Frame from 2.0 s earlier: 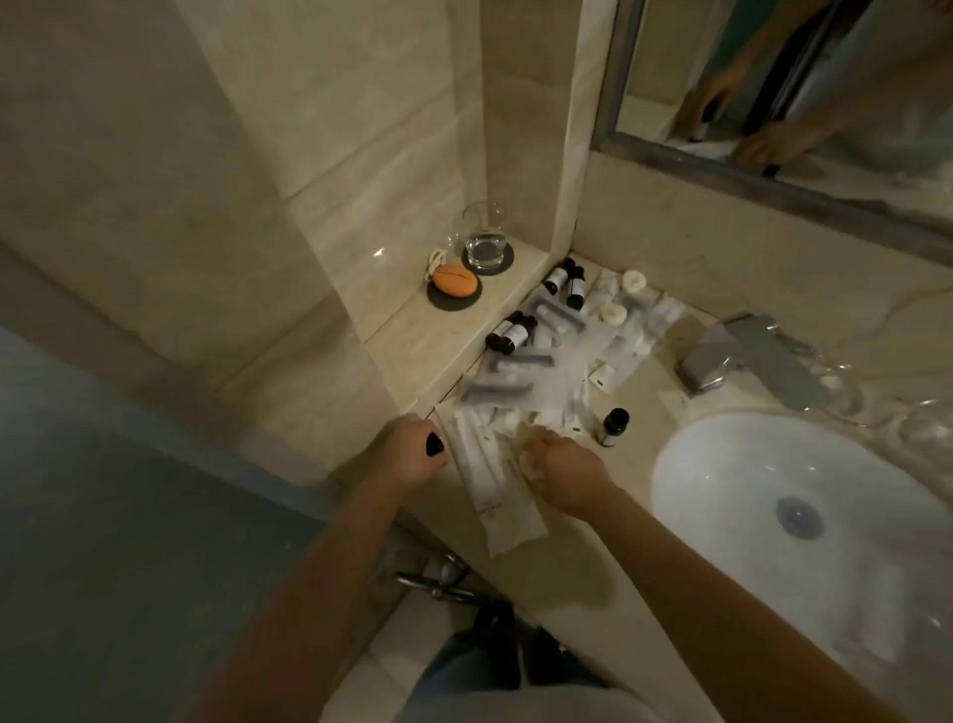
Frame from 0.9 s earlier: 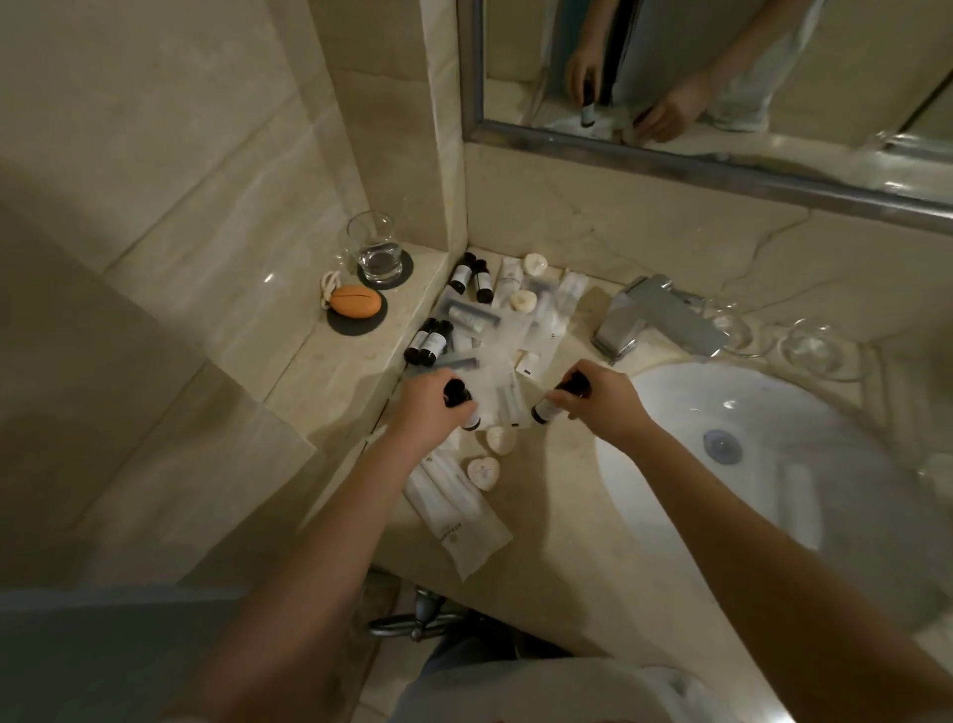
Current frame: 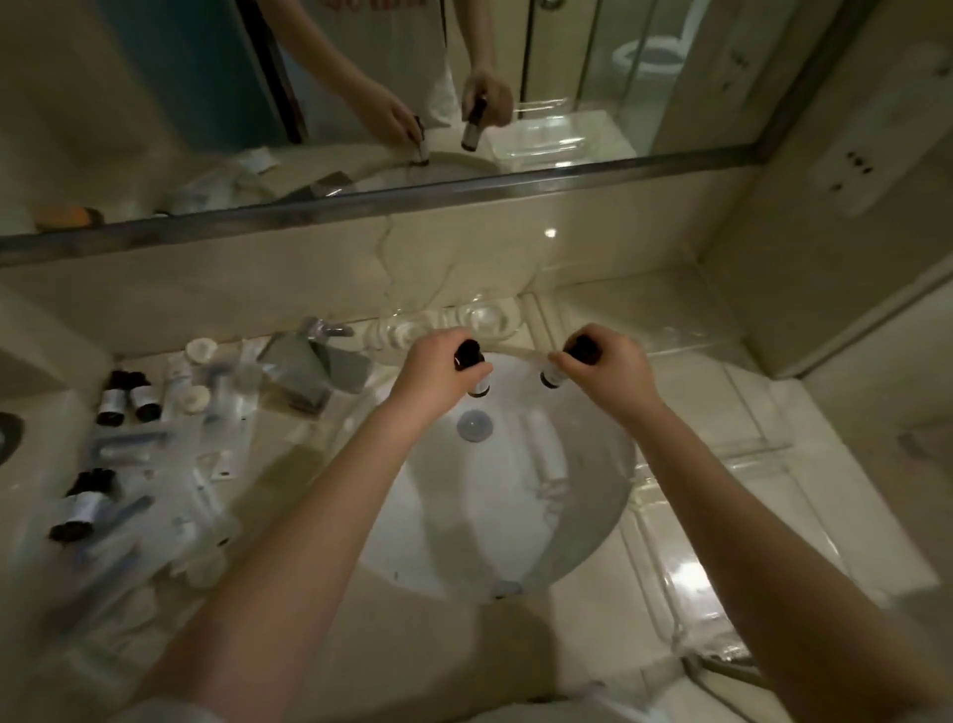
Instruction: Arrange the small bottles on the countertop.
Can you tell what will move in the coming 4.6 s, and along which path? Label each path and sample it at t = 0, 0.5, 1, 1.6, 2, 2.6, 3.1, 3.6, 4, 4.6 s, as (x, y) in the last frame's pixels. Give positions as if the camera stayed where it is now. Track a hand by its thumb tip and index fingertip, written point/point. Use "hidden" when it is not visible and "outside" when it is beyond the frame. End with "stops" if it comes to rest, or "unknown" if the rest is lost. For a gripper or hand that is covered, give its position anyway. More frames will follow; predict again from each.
small dark bottle with white label: (474, 368) (568, 297) (576, 290) (577, 290) (578, 290) (566, 278) (558, 262) stops
small dark bottle with white label: (567, 362) (630, 292) (623, 285) (622, 284) (620, 285) (614, 279) (589, 254) stops
left hand: (486, 363)/(471, 360) (577, 295)/(569, 290) (592, 289)/(578, 262) (587, 276)/(575, 273) (585, 281)/(589, 263) (571, 264)/(568, 258) (561, 250)/(553, 251) (559, 248)/(555, 245) stops
right hand: (552, 354)/(566, 356) (619, 290)/(629, 292) (614, 286)/(620, 272) (637, 271)/(617, 263) (634, 274)/(620, 263) (619, 268)/(614, 260) (597, 244)/(586, 245) (593, 242)/(581, 244) (596, 243)/(579, 232) (591, 242)/(583, 241)

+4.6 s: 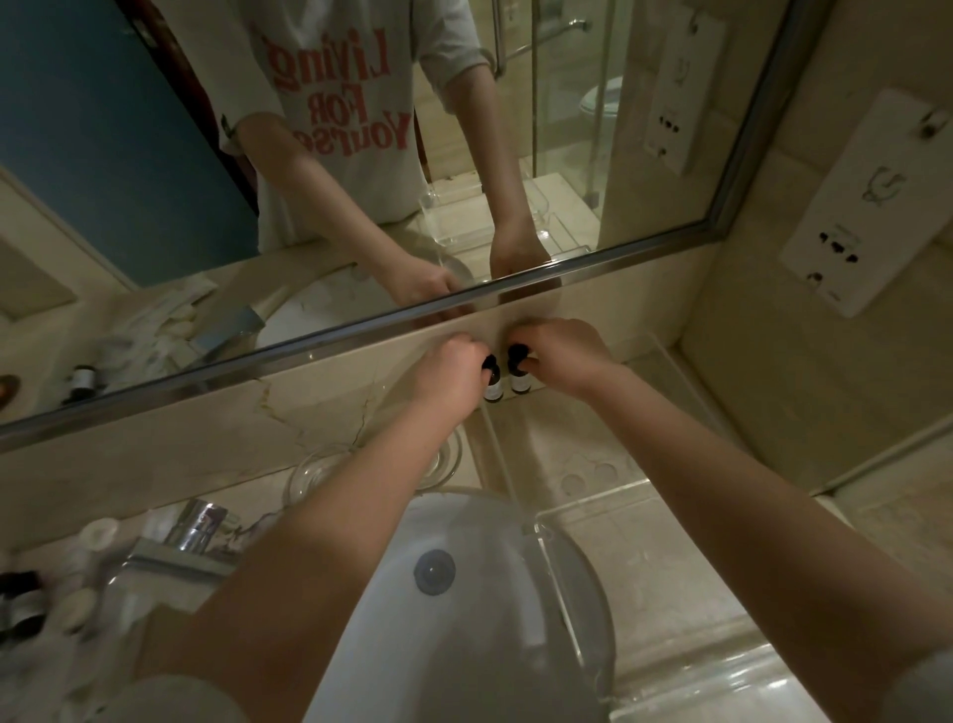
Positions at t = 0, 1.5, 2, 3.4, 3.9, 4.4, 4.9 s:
small dark bottle with white label: (27, 605) (27, 605) (22, 605) (176, 618) (495, 511) (565, 395) (562, 387)
small dark bottle with white label: hidden outside outside (37, 702) (370, 541) (453, 413) (465, 411)
left hand: (487, 366)/(482, 361) outside outside (67, 710)/(25, 716) (385, 563)/(376, 540) (469, 426)/(454, 405) (479, 424)/(465, 400)
right hand: (522, 361)/(515, 357) outside/(10, 690) outside/(2, 598) (126, 675)/(137, 695) (476, 535)/(478, 539) (555, 408)/(558, 385) (558, 397)/(565, 352)

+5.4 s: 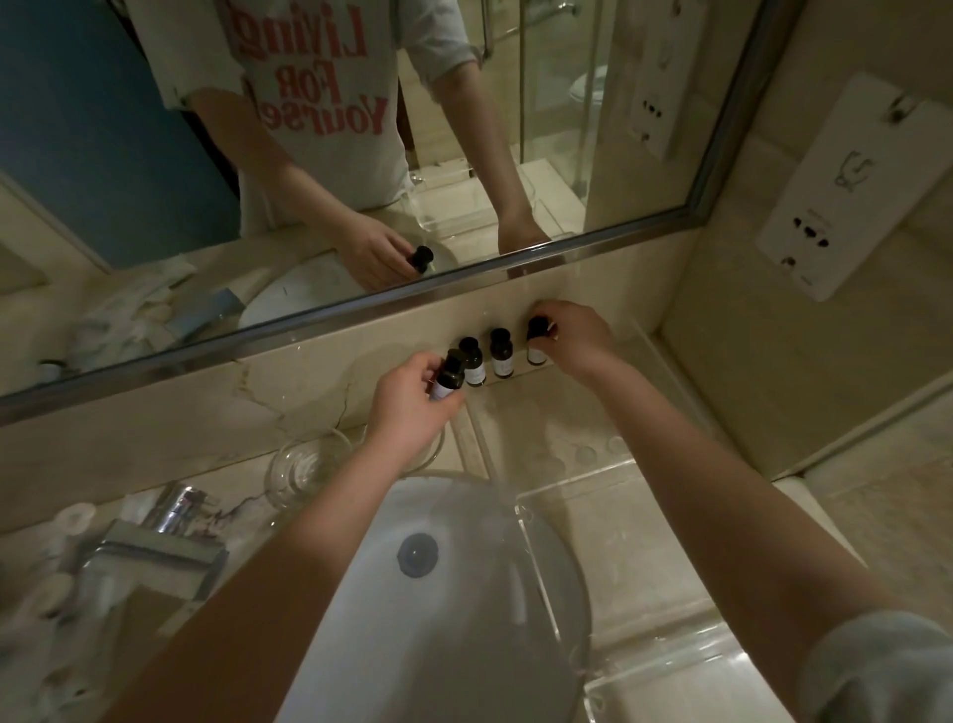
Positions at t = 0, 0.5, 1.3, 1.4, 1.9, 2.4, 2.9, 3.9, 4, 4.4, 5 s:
small dark bottle with white label: (447, 377) (447, 379) (523, 378) (533, 380) (572, 328) (565, 333) stops
left hand: (462, 389)/(447, 364) (462, 390)/(441, 362) (521, 413)/(515, 389) (527, 410)/(521, 390) (468, 352)/(466, 338) (470, 355)/(471, 344) (465, 359)/(469, 343) (153, 649)/(157, 609) (74, 706)/(76, 675) outside outside
right hand: (533, 339)/(528, 326) (528, 346)/(528, 322) (526, 359)/(519, 343) (534, 364)/(526, 345) (573, 319)/(564, 308) (568, 332)/(555, 321) (566, 332)/(558, 314) (193, 662)/(201, 601) (117, 708)/(125, 647) outside outside

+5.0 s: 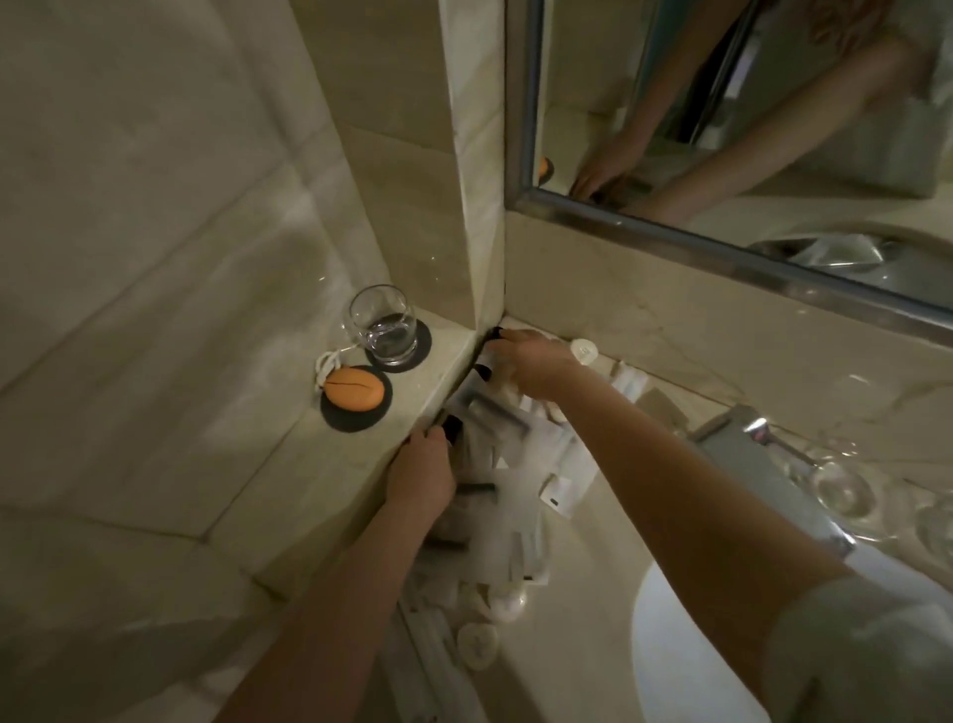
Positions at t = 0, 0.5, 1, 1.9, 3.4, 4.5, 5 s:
small dark bottle with white label: (488, 355) (509, 366) (574, 398) outside outside outside outside
small dark bottle with white label: (445, 437) (456, 433) (490, 429) outside outside outside outside
left hand: (446, 456)/(443, 433) (459, 435)/(450, 424) (500, 432)/(482, 408) outside outside outside outside
right hand: (519, 369)/(487, 341) (518, 359)/(514, 352) (560, 418)/(582, 393) outside outside outside outside

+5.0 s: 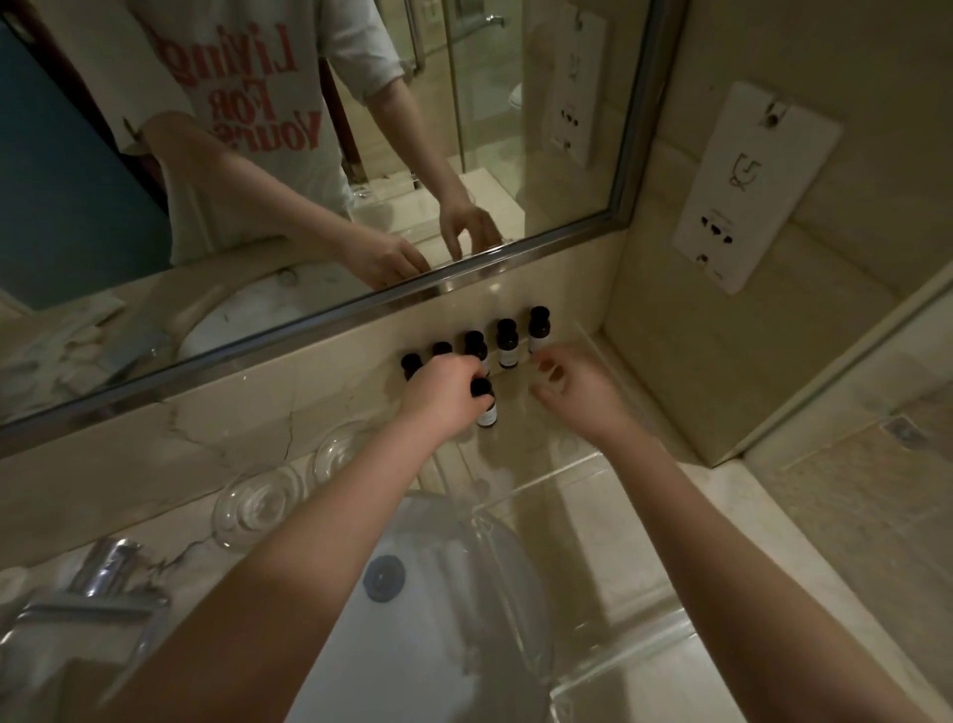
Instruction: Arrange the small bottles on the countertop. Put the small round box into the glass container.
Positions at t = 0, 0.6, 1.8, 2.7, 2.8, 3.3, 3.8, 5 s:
small dark bottle with white label: (484, 402) (517, 379) (566, 320) stops
left hand: (487, 392)/(479, 379) (426, 381)/(418, 361) (419, 391)/(413, 358) (198, 720)/(188, 656) outside/(125, 706) outside outside (4, 577)/(12, 572)
right hand: (535, 389)/(530, 359) (505, 394)/(510, 371) (561, 365)/(581, 332) (249, 722)/(262, 660) outside/(208, 700) outside outside outside

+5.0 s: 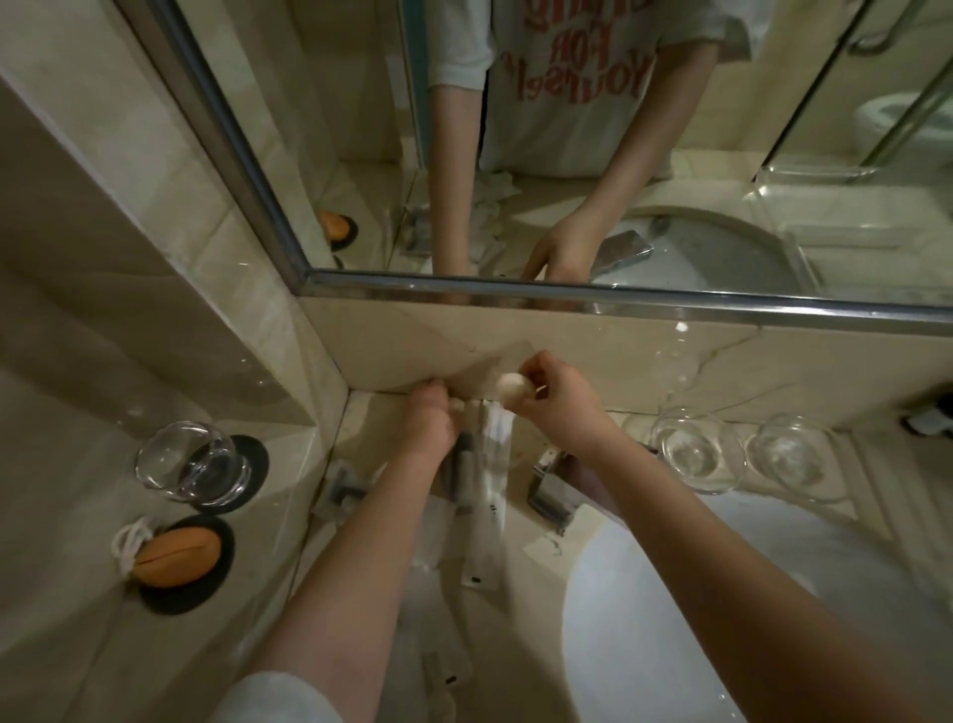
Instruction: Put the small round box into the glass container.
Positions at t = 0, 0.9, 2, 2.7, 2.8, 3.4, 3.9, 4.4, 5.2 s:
small round white box: (456, 404) (791, 462) (797, 449) (791, 457) (792, 457) (797, 446) (793, 453) (784, 451) (793, 449)
small round white box: (512, 389) (831, 496) (810, 456) (812, 457) (813, 457) (816, 455) (811, 456) (812, 452) (821, 452)
left hand: (454, 400)/(444, 396) (807, 454)/(780, 417) (796, 441)/(789, 429) (801, 474)/(783, 439) (801, 469)/(782, 437) (800, 454)/(793, 419) (800, 467)/(781, 426) (792, 471)/(781, 439) (803, 467)/(782, 418)
right hand: (501, 394)/(514, 377) (844, 522)/(834, 500) (833, 471)/(819, 444) (839, 471)/(824, 435) (838, 470)/(824, 436) (832, 471)/(826, 437) (835, 470)/(827, 435) (827, 469)/(815, 430) (842, 472)/(831, 432)

